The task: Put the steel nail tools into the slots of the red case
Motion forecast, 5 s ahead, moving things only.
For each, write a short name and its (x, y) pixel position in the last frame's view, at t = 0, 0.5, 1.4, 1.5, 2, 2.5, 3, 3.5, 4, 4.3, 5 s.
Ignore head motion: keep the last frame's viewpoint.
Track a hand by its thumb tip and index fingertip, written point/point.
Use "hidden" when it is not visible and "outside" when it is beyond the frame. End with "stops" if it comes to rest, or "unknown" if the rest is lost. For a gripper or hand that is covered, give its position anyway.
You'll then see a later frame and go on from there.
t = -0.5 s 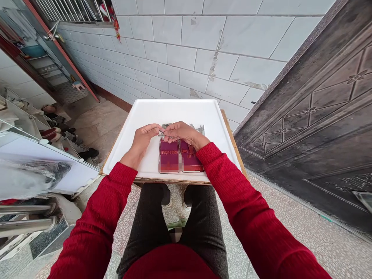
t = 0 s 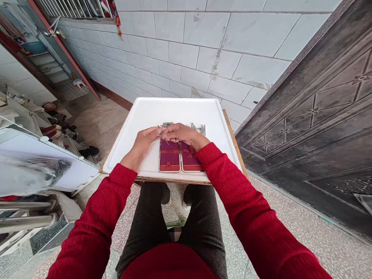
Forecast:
slim steel nail tool: (164, 136) (164, 139) (162, 141) (163, 141) (162, 139) (163, 138) (163, 143) (163, 146) (162, 150) stops
left hand: (165, 129)/(164, 131) (165, 129)/(163, 131) (165, 130)/(165, 131) (164, 131)/(164, 131) (160, 170)/(162, 168) stops
right hand: (161, 139)/(164, 138) (159, 138)/(163, 138) (158, 139)/(163, 138) (157, 139)/(163, 138) (159, 141)/(165, 140) (162, 139)/(162, 131) (163, 141)/(162, 136) (166, 138)/(163, 140) (171, 132)/(168, 136) (169, 131)/(168, 136) (167, 130)/(168, 134)

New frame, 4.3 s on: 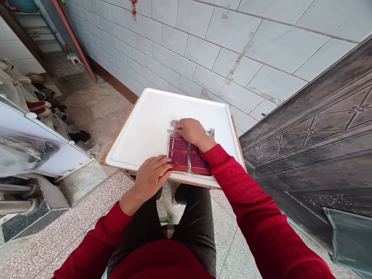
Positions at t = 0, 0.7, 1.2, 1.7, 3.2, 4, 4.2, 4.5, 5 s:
slim steel nail tool: hidden hidden (171, 131) (170, 130) (173, 138) (173, 142) stops
right hand: (179, 129)/(177, 134) (176, 127)/(176, 132) (175, 128)/(174, 133) (175, 130)/(174, 131) (173, 136)/(171, 132) (174, 135)/(172, 138) (174, 136)/(172, 139) (174, 137)/(173, 142) (184, 126)/(182, 129)

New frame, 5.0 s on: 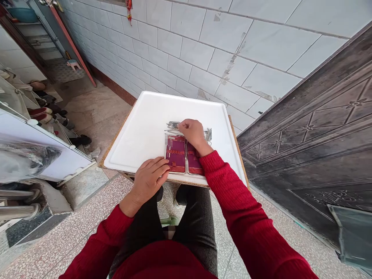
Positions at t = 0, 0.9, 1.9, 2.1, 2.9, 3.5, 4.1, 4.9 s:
slim steel nail tool: hidden hidden (173, 129) (171, 129) (174, 133) (172, 142) stops
right hand: (180, 128)/(179, 131) (180, 130)/(177, 133) (178, 129)/(175, 133) (176, 128)/(174, 131) (174, 130)/(171, 122) (170, 138)/(170, 133) (172, 139)/(171, 141) (181, 130)/(179, 133)

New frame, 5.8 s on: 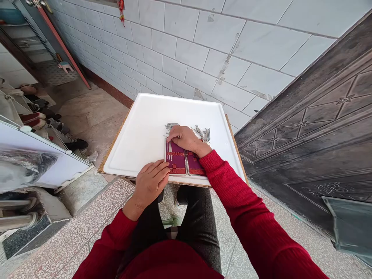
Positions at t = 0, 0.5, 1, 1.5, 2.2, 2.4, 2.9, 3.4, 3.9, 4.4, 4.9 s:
left hand: (166, 173)/(171, 171) (166, 173)/(171, 171) (166, 173)/(172, 171) (166, 173)/(172, 170) (172, 162)/(174, 155) stops
right hand: (176, 138)/(168, 142) (176, 139)/(170, 143) (178, 139)/(171, 143) (172, 141)/(169, 142) (176, 142)/(170, 145) (176, 142)/(170, 144) (181, 131)/(175, 132) (181, 128)/(178, 130) (177, 127)/(176, 125) (180, 127)/(178, 127) (178, 126)/(177, 132)

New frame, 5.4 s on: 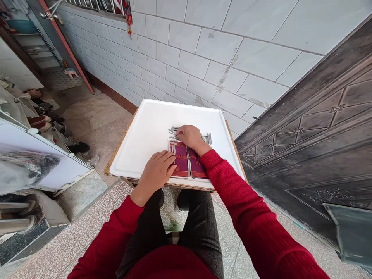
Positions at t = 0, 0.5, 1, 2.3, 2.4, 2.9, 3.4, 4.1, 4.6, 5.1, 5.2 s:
slim steel nail tool: hidden (173, 131) (171, 130) (178, 145) (178, 146) (178, 148) stops
right hand: (181, 134)/(177, 136) (178, 133)/(177, 132) (178, 133)/(176, 134) (176, 141)/(173, 140) (176, 142)/(174, 139) (179, 143)/(176, 144) (179, 144)/(177, 146) (184, 139)/(182, 141) (178, 162)/(177, 154) (177, 160)/(177, 153) (178, 149)/(179, 147)

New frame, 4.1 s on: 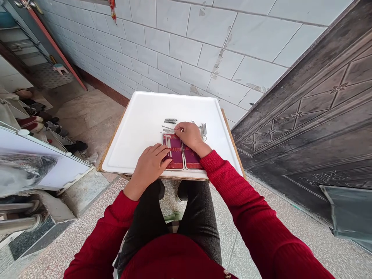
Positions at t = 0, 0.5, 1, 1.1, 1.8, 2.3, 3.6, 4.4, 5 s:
slim steel nail tool: hidden hidden hidden hidden (166, 134) (163, 132) (173, 131) (172, 137) (172, 139)
right hand: (177, 131)/(175, 133) (171, 156)/(169, 147) (170, 154)/(170, 147) (170, 143)/(171, 140) (171, 130)/(169, 133) (164, 131)/(163, 132) (169, 132)/(171, 128) (170, 134)/(172, 130) (171, 133)/(171, 134)

